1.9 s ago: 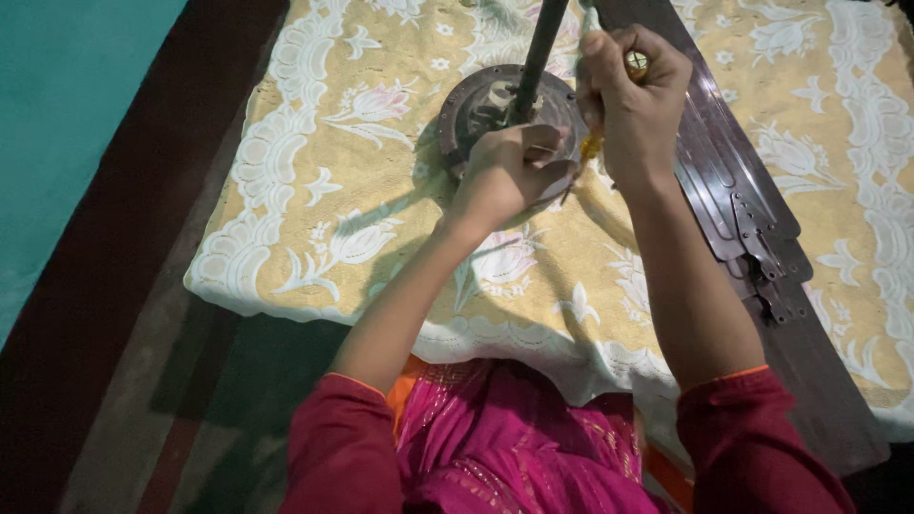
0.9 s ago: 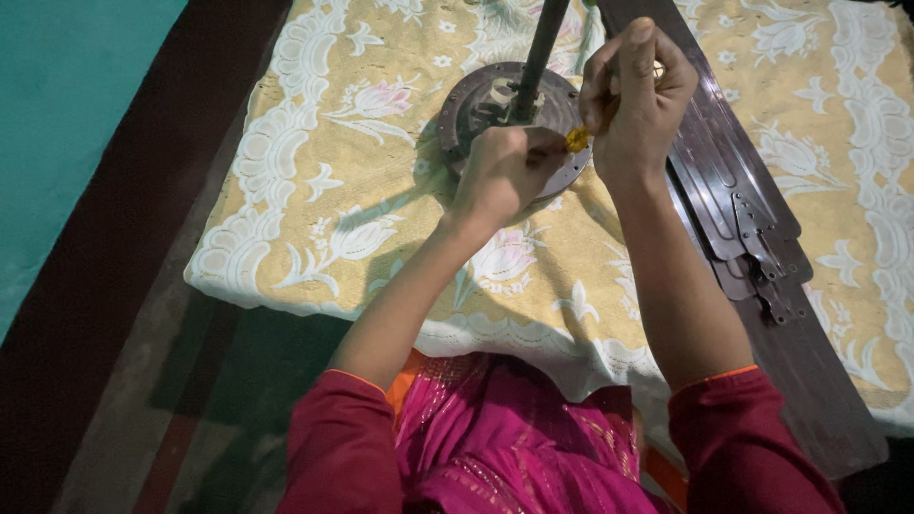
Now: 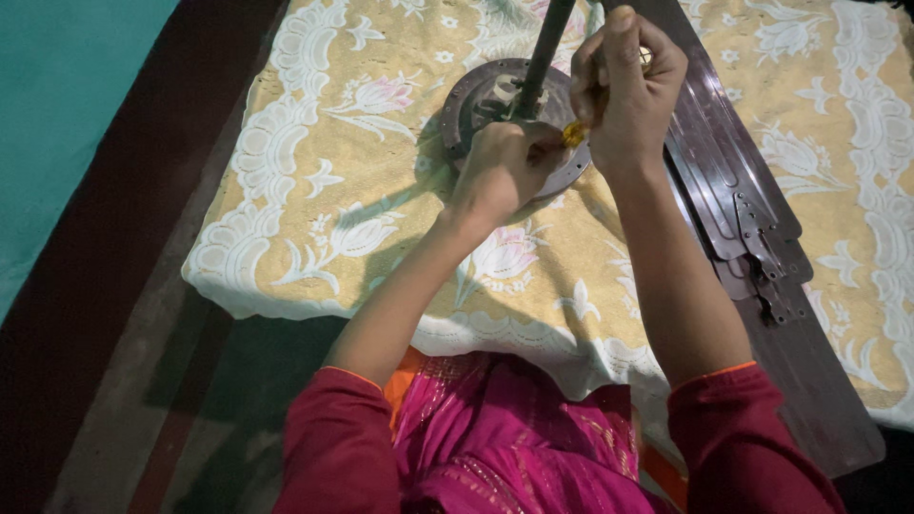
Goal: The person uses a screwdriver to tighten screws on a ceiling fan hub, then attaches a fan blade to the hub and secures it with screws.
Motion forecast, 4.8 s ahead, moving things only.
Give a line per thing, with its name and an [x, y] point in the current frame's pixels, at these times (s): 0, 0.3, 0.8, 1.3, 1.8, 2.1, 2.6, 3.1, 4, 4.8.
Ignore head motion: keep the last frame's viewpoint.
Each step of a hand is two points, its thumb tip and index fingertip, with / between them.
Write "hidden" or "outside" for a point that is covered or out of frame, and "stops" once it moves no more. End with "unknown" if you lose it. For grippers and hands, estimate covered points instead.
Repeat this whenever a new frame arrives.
yellow-handled screwdriver: [576, 133] [574, 131] [567, 133] [552, 124] [554, 122] [560, 127] [552, 124] [559, 126] [567, 128] [569, 130]
left hand: [563, 145]/[565, 145] [557, 148]/[560, 150] [559, 149]/[560, 140] [542, 150]/[539, 146] [539, 149]/[541, 135] [534, 146]/[537, 157] [544, 146]/[550, 127] [550, 143]/[558, 125] [568, 145]/[565, 133] [573, 144]/[558, 149]
right hand: [634, 31]/[603, 81] [631, 24]/[599, 75] [610, 26]/[591, 77] [572, 91]/[555, 54] [557, 87]/[558, 52] [552, 90]/[565, 66] [569, 106]/[558, 25] [582, 107]/[576, 32] [590, 103]/[590, 46] [595, 104]/[595, 51]

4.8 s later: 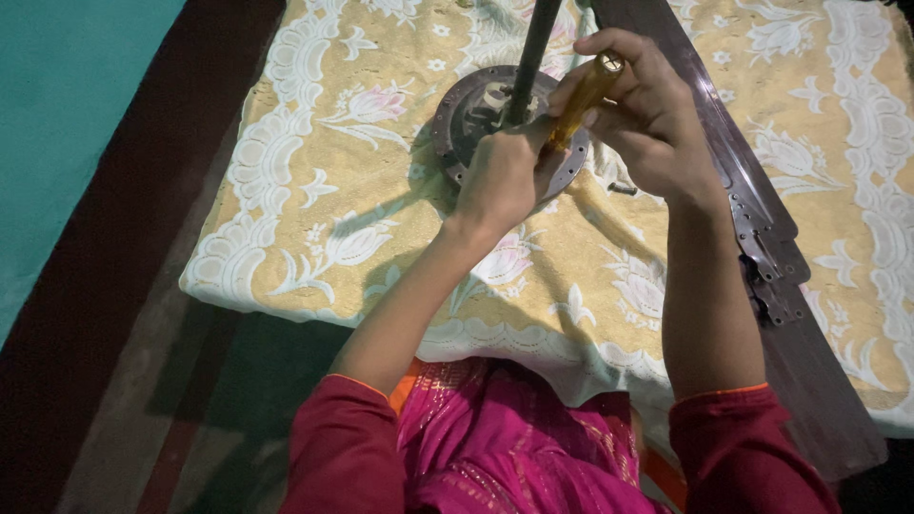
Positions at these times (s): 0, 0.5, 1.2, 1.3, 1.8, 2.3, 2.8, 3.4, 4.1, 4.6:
yellow-handled screwdriver: [561, 134] [559, 133] [553, 134] [553, 135] [549, 121] [492, 132] [501, 141] [508, 141] [510, 140] [427, 133]
left hand: [567, 148]/[552, 153] [560, 146]/[554, 139] [529, 147]/[534, 152] [533, 150]/[541, 142] [531, 139]/[532, 129] [494, 148]/[480, 136] [505, 157]/[495, 145] [514, 153]/[502, 145] [518, 152]/[503, 143] [450, 144]/[434, 147]
right hand: [587, 108]/[585, 56] [581, 110]/[579, 50] [550, 107]/[594, 49] [550, 103]/[596, 45] [562, 100]/[575, 45] [523, 200]/[513, 181] [528, 186]/[520, 179] [521, 194]/[520, 181] [528, 195]/[521, 186] [536, 115]/[566, 70]

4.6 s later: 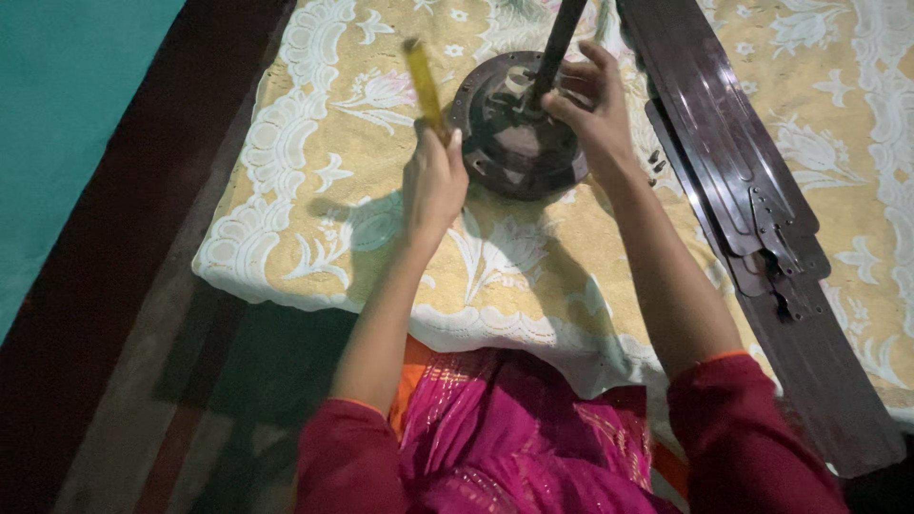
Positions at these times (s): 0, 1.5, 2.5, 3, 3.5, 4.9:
yellow-handled screwdriver: [436, 121] [471, 145] [462, 143] [451, 142] [443, 120] [563, 69]
left hand: [460, 133]/[444, 136] [531, 196]/[459, 148] [522, 194]/[435, 126] [513, 198]/[456, 152] [500, 162]/[420, 93] [576, 79]/[570, 43]
right hand: [550, 103]/[584, 55] [540, 58]/[541, 63] [541, 88]/[563, 35] [592, 119]/[605, 97] [583, 121]/[606, 84] [544, 141]/[538, 127]

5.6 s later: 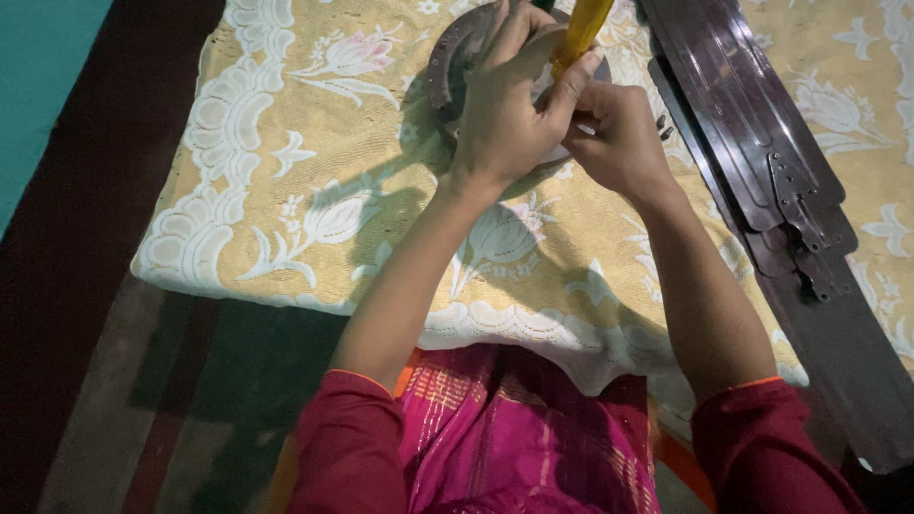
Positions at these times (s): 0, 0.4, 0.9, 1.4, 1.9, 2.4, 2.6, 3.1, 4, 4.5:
yellow-handled screwdriver: [570, 54] [552, 67] [569, 56] [559, 72] [552, 70] [553, 70] [571, 55] [583, 55] [578, 58] [565, 50]
left hand: [595, 63]/[581, 41] [604, 68]/[577, 30] [604, 64]/[581, 15] [613, 73]/[574, 15] [601, 56]/outside [599, 49]/outside [601, 60]/[561, 7] [600, 68]/[587, 6] [594, 77]/[586, 32] [583, 71]/[580, 36]
right hand: [548, 125]/[545, 110] [541, 125]/[546, 107] [541, 128]/[552, 106] [550, 122]/[557, 108] [541, 124]/[546, 110] [546, 132]/[548, 124] [538, 123]/[548, 105] [548, 134]/[555, 123] [551, 146]/[551, 136] [546, 147]/[548, 133]

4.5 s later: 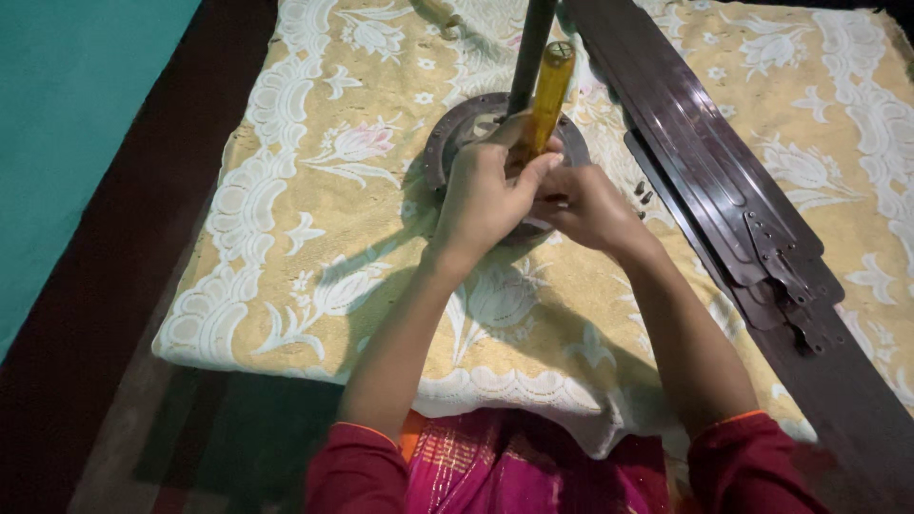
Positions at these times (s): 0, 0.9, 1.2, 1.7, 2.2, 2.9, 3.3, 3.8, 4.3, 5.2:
yellow-handled screwdriver: [538, 140] [547, 170] [545, 140] [531, 131] [553, 161] [541, 185] [556, 177] [537, 186] [543, 189] [545, 189]
left hand: [555, 156]/[550, 129] [580, 180]/[559, 133] [558, 160]/[543, 128] [536, 150]/[528, 127] [540, 210]/[536, 157] [542, 246]/[477, 156] [548, 249]/[492, 158] [538, 256]/[502, 163] [540, 254]/[501, 170] [547, 224]/[532, 211]
right hand: [531, 214]/[532, 202] [537, 213]/[536, 201] [532, 215]/[528, 199] [529, 204]/[525, 176] [541, 81]/[539, 89] [554, 100]/[576, 141] [593, 92]/[582, 138] [540, 105]/[559, 143] [563, 107]/[564, 158] [558, 93]/[569, 140]

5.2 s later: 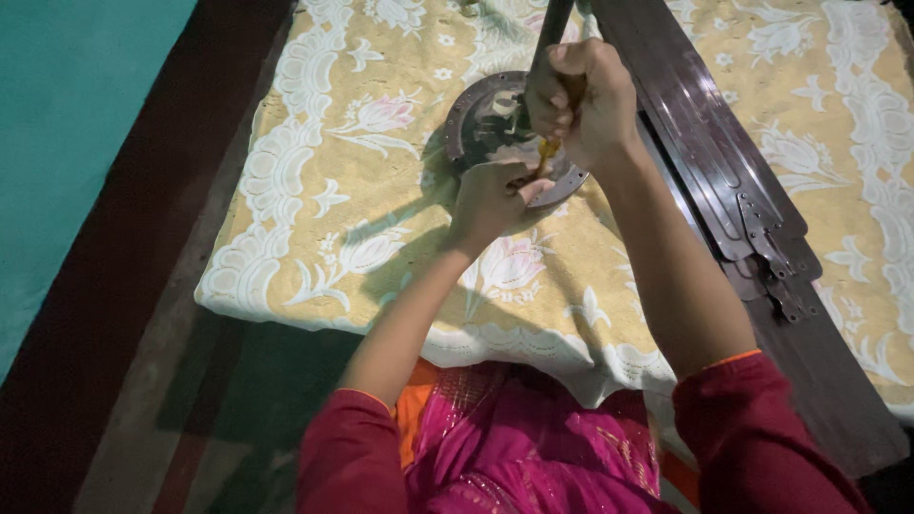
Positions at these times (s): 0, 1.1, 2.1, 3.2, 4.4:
yellow-handled screwdriver: [550, 147] [535, 146] [555, 139] [634, 142] [624, 202]
round ceiling fan hub with rod: [518, 143] [518, 143] [542, 122] [521, 139] [523, 141]
left hand: [551, 186]/[537, 173] [540, 184]/[533, 176] [531, 215]/[539, 150] [489, 145]/[466, 107] [495, 119]/[485, 83]
right hand: [566, 51]/[575, 98] [530, 58]/[544, 103] [565, 59]/[579, 99] [596, 134]/[589, 133] [532, 197]/[539, 185]

